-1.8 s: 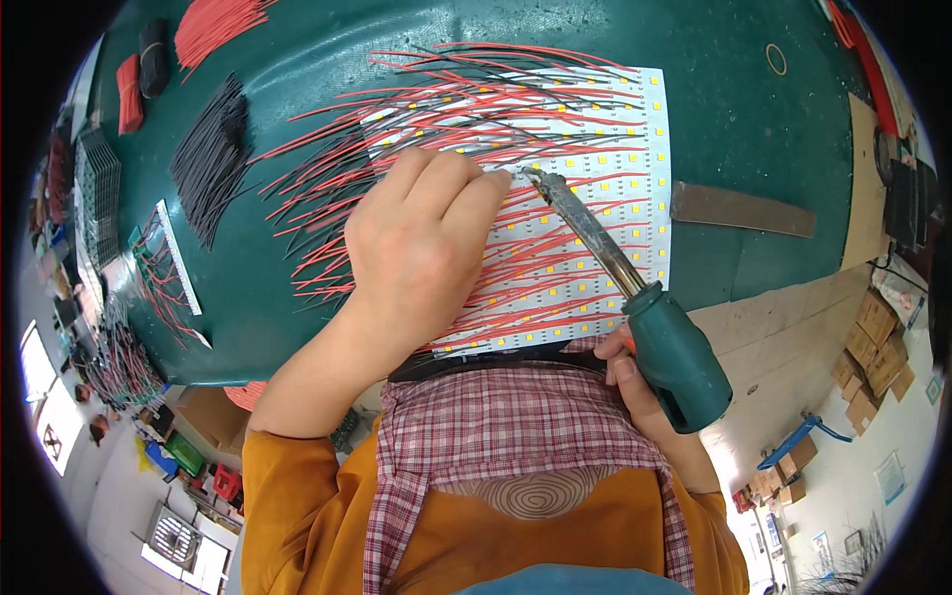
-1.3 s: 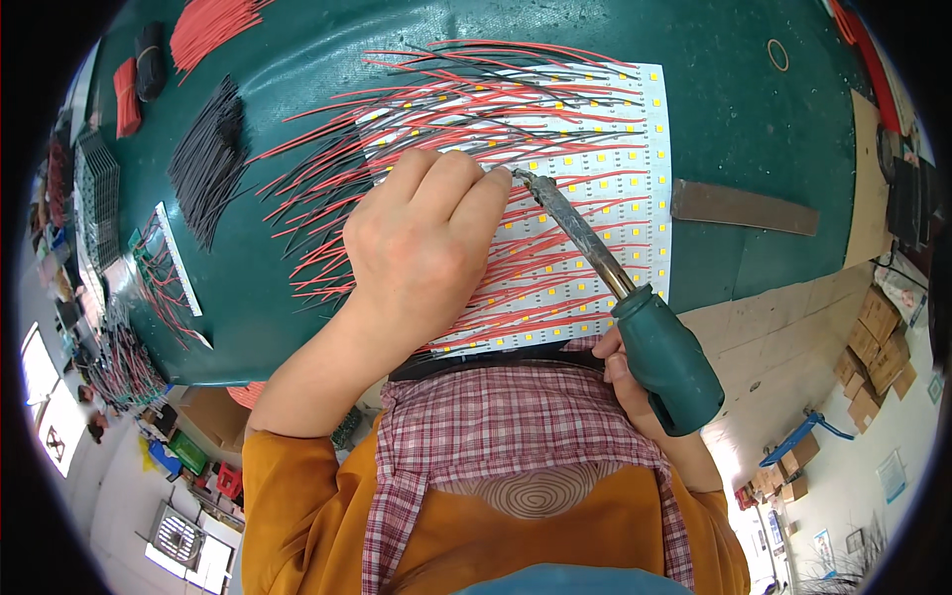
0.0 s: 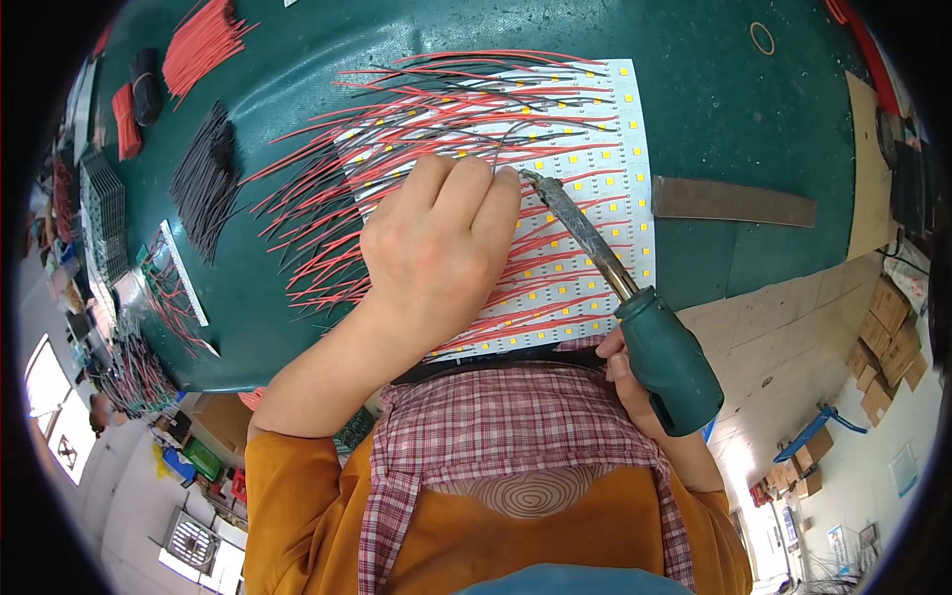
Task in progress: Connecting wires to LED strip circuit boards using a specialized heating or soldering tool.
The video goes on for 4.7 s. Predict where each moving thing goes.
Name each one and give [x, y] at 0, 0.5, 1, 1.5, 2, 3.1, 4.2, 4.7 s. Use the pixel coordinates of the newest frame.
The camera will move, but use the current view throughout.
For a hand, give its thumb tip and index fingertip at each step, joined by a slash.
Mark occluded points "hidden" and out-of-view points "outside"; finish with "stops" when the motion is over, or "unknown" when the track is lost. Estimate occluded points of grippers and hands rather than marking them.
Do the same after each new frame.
green soldering gun: [649, 320] [698, 295] [714, 294] [700, 296] [697, 290] [672, 328] stops
small bunch of black wires: hidden hidden hidden [207, 135] [184, 160] [474, 188] hidden hidden
left hand: [489, 208]/[504, 180] [512, 204]/[520, 180] [201, 136]/[202, 110] [193, 148]/[190, 136] [181, 154]/[179, 146] [477, 214]/[498, 169] [496, 223]/[514, 186] [522, 223]/[544, 181]
right hand: [605, 355]/[609, 342] [638, 342]/[638, 329] [657, 337]/[660, 314] [635, 340]/[632, 329] [635, 333]/[634, 319] [620, 365]/[623, 336] [613, 372]/[617, 347] [619, 365]/[622, 345]

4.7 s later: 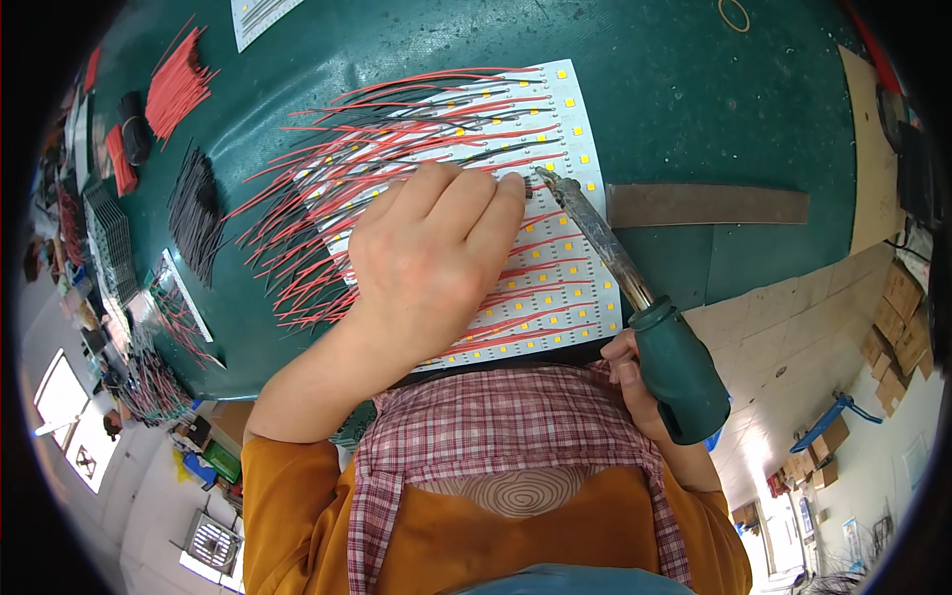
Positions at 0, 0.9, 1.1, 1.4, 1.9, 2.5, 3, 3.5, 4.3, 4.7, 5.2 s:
green soldering gun: [660, 329] [665, 330] [676, 332] [670, 333] [657, 342] [708, 314] [724, 280] [553, 58] [499, 35] [497, 47] [413, 48]
small bunch of black wires: hidden hidden [492, 183] hidden hidden hidden [313, 193] [486, 266] [467, 282] [457, 291] hidden
left hand: [492, 224]/[508, 182] [494, 222]/[510, 183] [497, 217]/[514, 175] [517, 209]/[543, 167] [522, 206]/[543, 170] [529, 193]/[550, 160] [332, 226]/[342, 201] [488, 272]/[494, 247] [510, 280]/[514, 251] [461, 301]/[460, 275] [422, 285]/[421, 267]
right hand: [610, 361]/[610, 341] [608, 366]/[617, 337] [617, 364]/[619, 339] [609, 368]/[611, 349] [623, 354]/[622, 338] [637, 363]/[642, 328] [663, 344]/[670, 292] [556, 175]/[531, 127] [518, 154]/[476, 121] [512, 168]/[468, 128] [433, 155]/[405, 128]

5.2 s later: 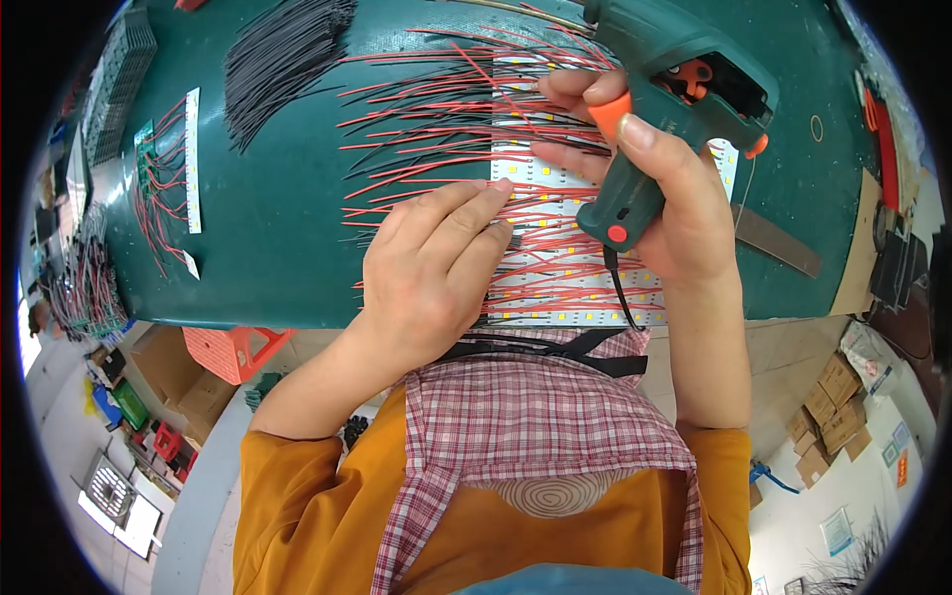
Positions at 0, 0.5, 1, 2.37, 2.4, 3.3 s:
green soldering gun: [654, 37] [752, 164] [650, 330] [666, 324] stops
left hand: [483, 246]/[498, 226] [470, 240]/[486, 214] [456, 209]/[476, 181] [467, 201]/[490, 182] [473, 202]/[495, 185] [484, 210]/[499, 181]
right hand: [630, 120]/[583, 86] [712, 271]/[679, 217] [596, 370]/[600, 332] [612, 366]/[612, 337] [610, 365]/[611, 337] [612, 370]/[614, 329]

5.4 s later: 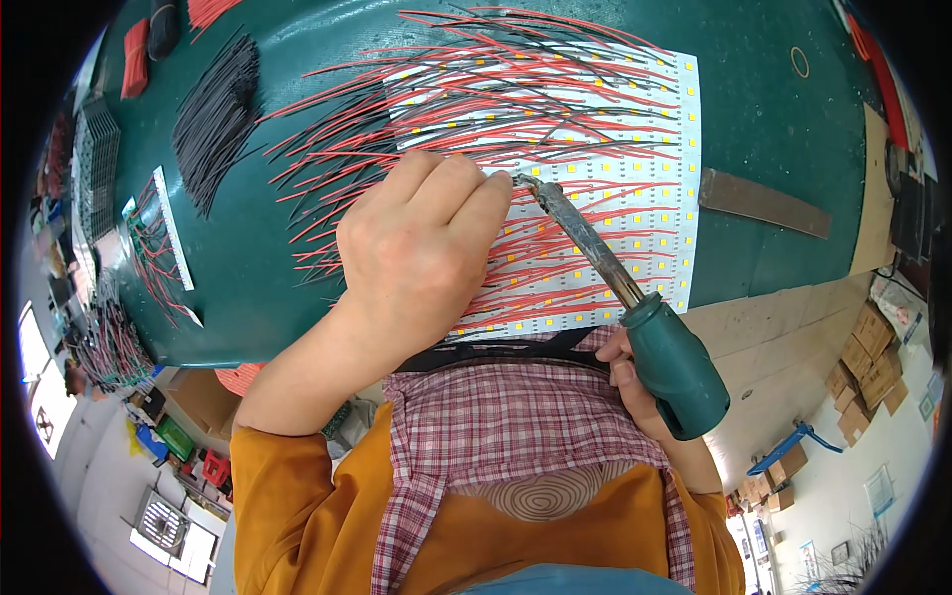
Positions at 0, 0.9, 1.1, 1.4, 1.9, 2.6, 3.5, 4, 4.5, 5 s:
green soldering gun: [653, 324] [666, 324] [661, 325] [668, 327] [680, 327] [673, 333] [677, 323] [723, 296] [718, 299] [711, 297]
small bunch of black wires: hidden hidden hidden hidden hidden hidden hidden hidden [227, 67] [204, 71]
right hand: [600, 362]/[607, 334] [616, 365]/[622, 329] [610, 363]/[618, 331] [614, 361]/[620, 328] [625, 366]/[629, 332] [614, 365]/[620, 338] [624, 354]/[625, 334] [664, 332]/[676, 298] [655, 332]/[661, 307] [647, 334]/[657, 296]

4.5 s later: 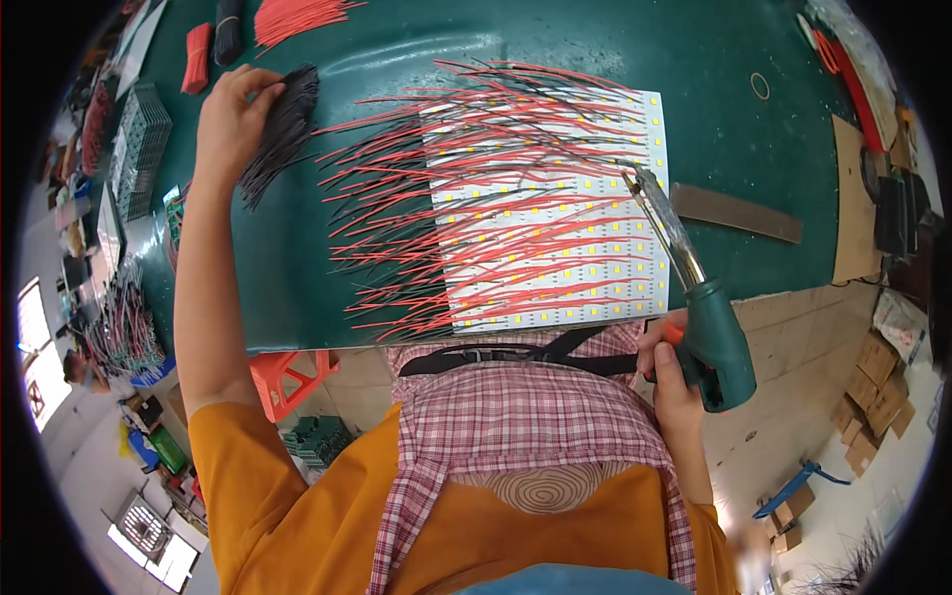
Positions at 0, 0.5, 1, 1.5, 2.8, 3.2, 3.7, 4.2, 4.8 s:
green soldering gun: [708, 309] [702, 310] [692, 320] [674, 330] [679, 348] [674, 349] [663, 357] [679, 347] [675, 354]
small bunch of black wires: [280, 86] [261, 85] [361, 56] hidden hidden hidden hidden hidden hidden
left hand: [274, 89]/[275, 80] [250, 89]/[249, 85] [336, 87]/[334, 84] [540, 214]/[564, 183] [550, 229]/[570, 202] [568, 230]/[589, 200] [566, 225]/[588, 201] [568, 225]/[584, 205] [588, 227]/[610, 201]
right hand: [652, 344]/[656, 321] [644, 349]/[652, 312] [635, 357]/[637, 333] [618, 361]/[621, 345] [633, 372]/[629, 364] [628, 374]/[630, 357] [622, 377]/[627, 361] [633, 371]/[634, 360] [631, 378]/[633, 360]

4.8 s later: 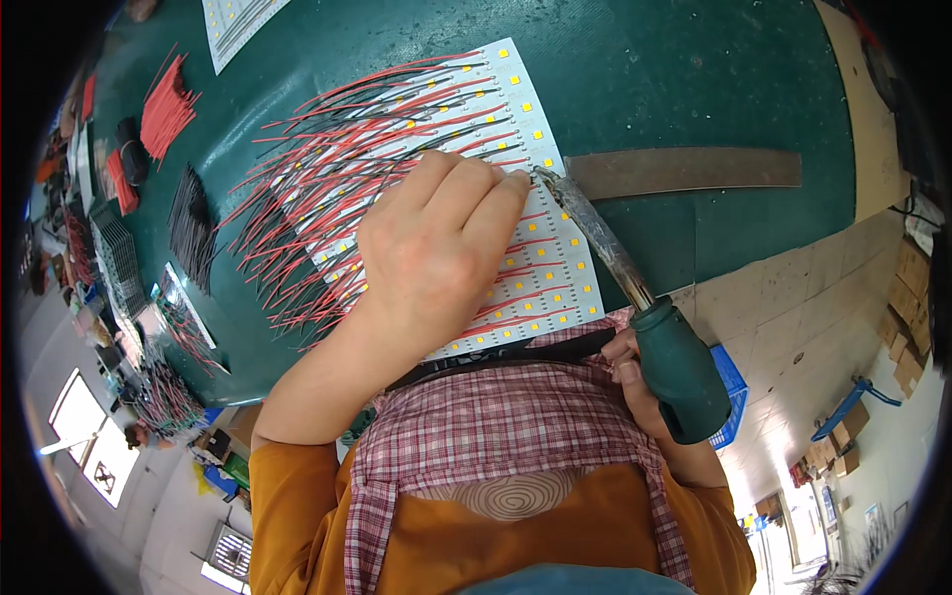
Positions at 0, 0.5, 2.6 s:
left hand: [499, 217]/[514, 181] [500, 213]/[518, 178] [363, 287]/[365, 276]

